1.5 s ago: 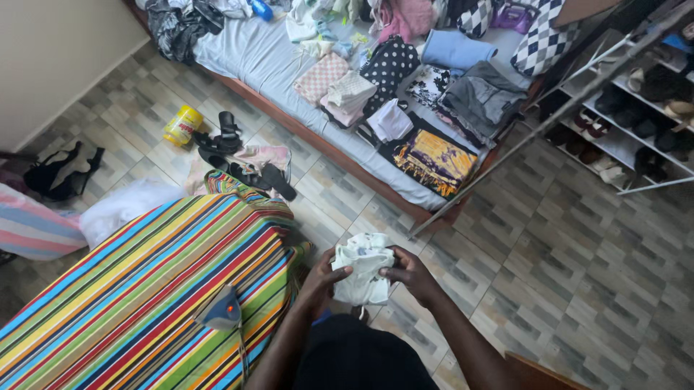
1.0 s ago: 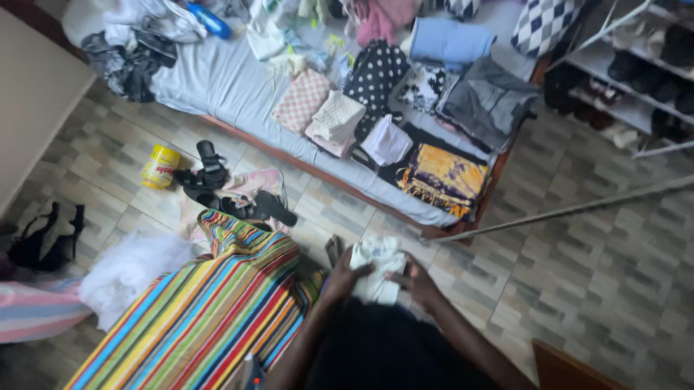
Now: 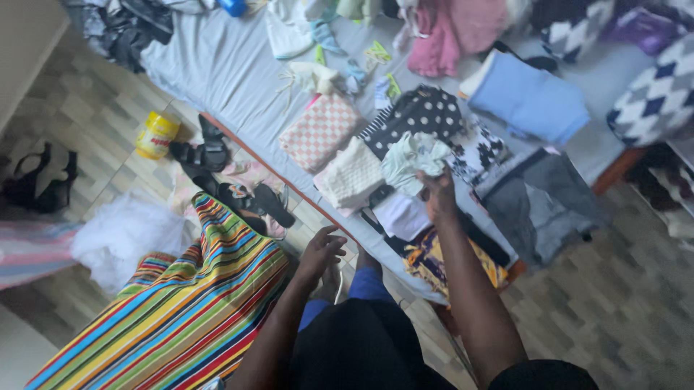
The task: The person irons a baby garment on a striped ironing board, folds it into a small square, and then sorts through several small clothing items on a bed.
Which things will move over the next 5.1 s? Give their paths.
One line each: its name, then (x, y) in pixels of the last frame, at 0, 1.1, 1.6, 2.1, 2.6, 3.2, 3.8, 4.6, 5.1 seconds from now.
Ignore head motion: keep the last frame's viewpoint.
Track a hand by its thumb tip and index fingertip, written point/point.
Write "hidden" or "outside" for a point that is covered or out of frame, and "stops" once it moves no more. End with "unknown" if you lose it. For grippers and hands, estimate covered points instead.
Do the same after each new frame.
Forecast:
folded pale mint baby garment: (415, 160) (338, 217) stops
grey printed baby sweater: outside outside outside outside (90, 21) (170, 156) (150, 202) (162, 308) (150, 353)
left hand: (340, 242)/(338, 229) (318, 194)/(322, 189) (232, 121)/(237, 117) (199, 181)/(203, 180) (180, 157)/(180, 154) (116, 146)/(111, 141) (80, 281)/(32, 226) (77, 368)/(86, 348) (67, 384)/(61, 349)
right hand: (418, 176)/(429, 156) (422, 165)/(422, 160) (322, 100)/(326, 97) (163, 13)/(154, 13) (106, 6)/outside (158, 115)/(126, 81) (43, 186)/outside (163, 280)/(137, 239) (126, 373)/(133, 344)

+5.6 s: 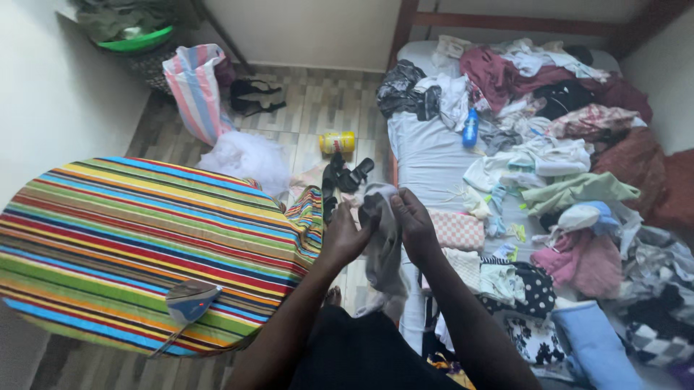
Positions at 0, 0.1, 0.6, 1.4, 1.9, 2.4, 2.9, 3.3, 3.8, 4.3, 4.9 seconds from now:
grey printed baby sweater: (382, 244) (381, 246) (362, 235) (333, 260) (178, 322) (10, 368) outside outside outside outside outside
left hand: (378, 214)/(352, 203) (368, 221)/(366, 217) (364, 215)/(363, 210) (360, 348)/(363, 326) outside outside outside outside outside outside outside
right hand: (396, 198)/(387, 204) (396, 200)/(388, 210) (402, 234)/(396, 229) (286, 278)/(278, 274) (9, 335)/(5, 325) outside outside outside outside outside outside

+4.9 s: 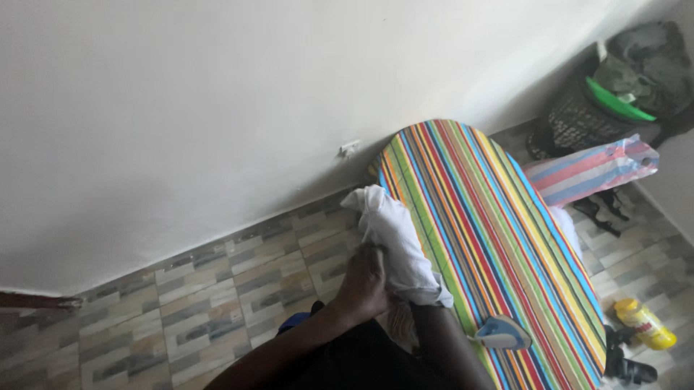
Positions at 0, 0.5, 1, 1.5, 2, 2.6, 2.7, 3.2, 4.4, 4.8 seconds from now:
grey printed baby sweater: (396, 244) (437, 214) (487, 234) (483, 256) (472, 253) (531, 232) (528, 218) (597, 251) (632, 277) (598, 262)
left hand: (397, 291)/(382, 247) (434, 290)/(450, 280) (462, 311)/(488, 286) (448, 262)/(474, 254) (462, 210)/(448, 212) (489, 194)/(501, 202) (507, 209)/(517, 212) (561, 263)/(569, 266) (576, 216)/(583, 213) (548, 200)/(554, 190)
right hand: (366, 203)/(349, 205) (422, 190)/(403, 187) (479, 216)/(466, 208) (479, 221)/(474, 214) (471, 256)/(471, 251) outside (684, 324)/outside (601, 267)/(640, 247) outside (679, 343)/(667, 327)

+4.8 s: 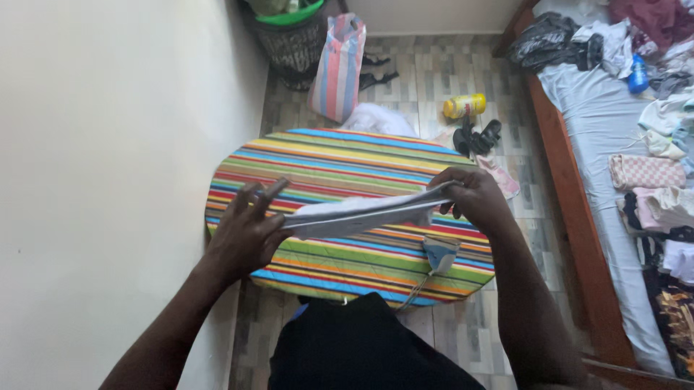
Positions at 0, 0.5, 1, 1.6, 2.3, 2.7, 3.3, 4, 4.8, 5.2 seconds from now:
grey printed baby sweater: (363, 214) (323, 207) (334, 211) (334, 202) (337, 201) (319, 181) (357, 202) (350, 198) (350, 194) (353, 201)
left hand: (289, 232)/(281, 221) (262, 196)/(256, 184) (322, 301)/(328, 289) (296, 227)/(288, 214) (298, 215)/(295, 216) (284, 187)/(286, 188) (323, 229)/(328, 230) (322, 235)/(320, 233) (326, 204)/(320, 196) (322, 203)/(312, 188)
right hand: (446, 188)/(433, 186) (388, 175)/(382, 171) (396, 230)/(394, 224) (385, 226)/(391, 215) (342, 166)/(343, 159) (348, 154)/(349, 146) (388, 154)/(391, 148) (372, 232)/(385, 231) (364, 210)/(371, 196) (374, 200)/(379, 184)

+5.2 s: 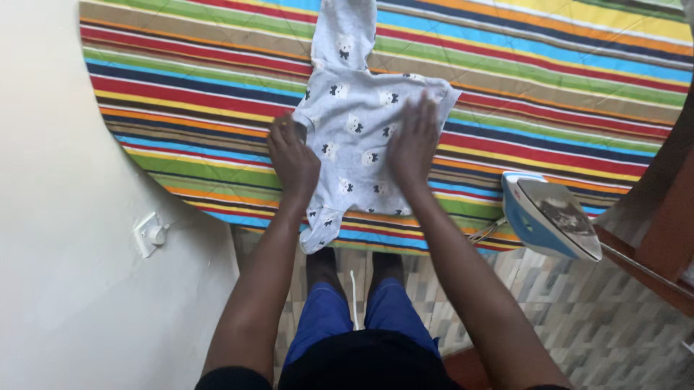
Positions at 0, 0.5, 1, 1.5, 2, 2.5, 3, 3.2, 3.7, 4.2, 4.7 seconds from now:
grey printed baby sweater: (363, 135) (378, 135) (366, 138) (360, 127) (359, 120) (354, 138) (355, 122) (357, 123) (357, 128) (369, 132) (368, 132)
blue and white iron: (548, 216) (548, 216) (548, 216) (381, 179) (352, 165) (380, 146) (339, 144) (341, 157) (329, 184) (322, 199) (365, 204)
left hand: (307, 140)/(285, 112) (336, 144)/(335, 106) (301, 173)/(272, 169) (301, 158)/(289, 156) (300, 156)/(288, 155) (299, 159)/(288, 160) (303, 165)/(290, 162) (305, 181)/(294, 186) (316, 206)/(304, 205) (307, 221)/(307, 219) (305, 218)/(303, 217)
right hand: (399, 130)/(413, 99) (402, 193)/(419, 167) (517, 231)/(545, 229) (388, 199)/(408, 183) (351, 172)/(371, 165) (384, 157)/(404, 144) (344, 154)/(351, 134) (346, 167)/(356, 150) (340, 195)/(341, 176) (331, 207)/(330, 191) (368, 215)/(379, 200)

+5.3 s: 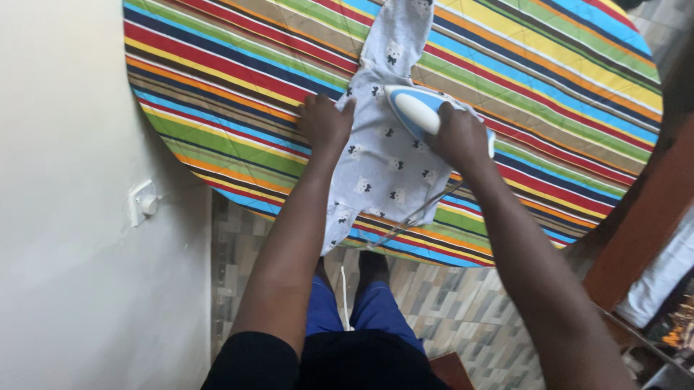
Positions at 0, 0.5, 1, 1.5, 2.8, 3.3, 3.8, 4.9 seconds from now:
grey printed baby sweater: (390, 149) (395, 140) (386, 144) (389, 124) (383, 144) (381, 129) (384, 119) (391, 115)
blue and white iron: (434, 117) (408, 93) (370, 79) (408, 2) (415, 111) (450, 138) (390, 191) (324, 187)
left hand: (349, 100)/(327, 103) (350, 107)/(328, 103) (325, 108)/(321, 104) (322, 112)/(319, 115) (321, 117)/(319, 115) (321, 84)/(325, 77) (307, 166)/(286, 170) (304, 205)/(300, 204)
right hand: (424, 133)/(441, 116) (404, 113)/(409, 95) (373, 82)/(387, 65) (406, 23)/outside (410, 120)/(420, 102) (443, 152)/(467, 139) (385, 201)/(407, 186) (317, 196)/(318, 185)

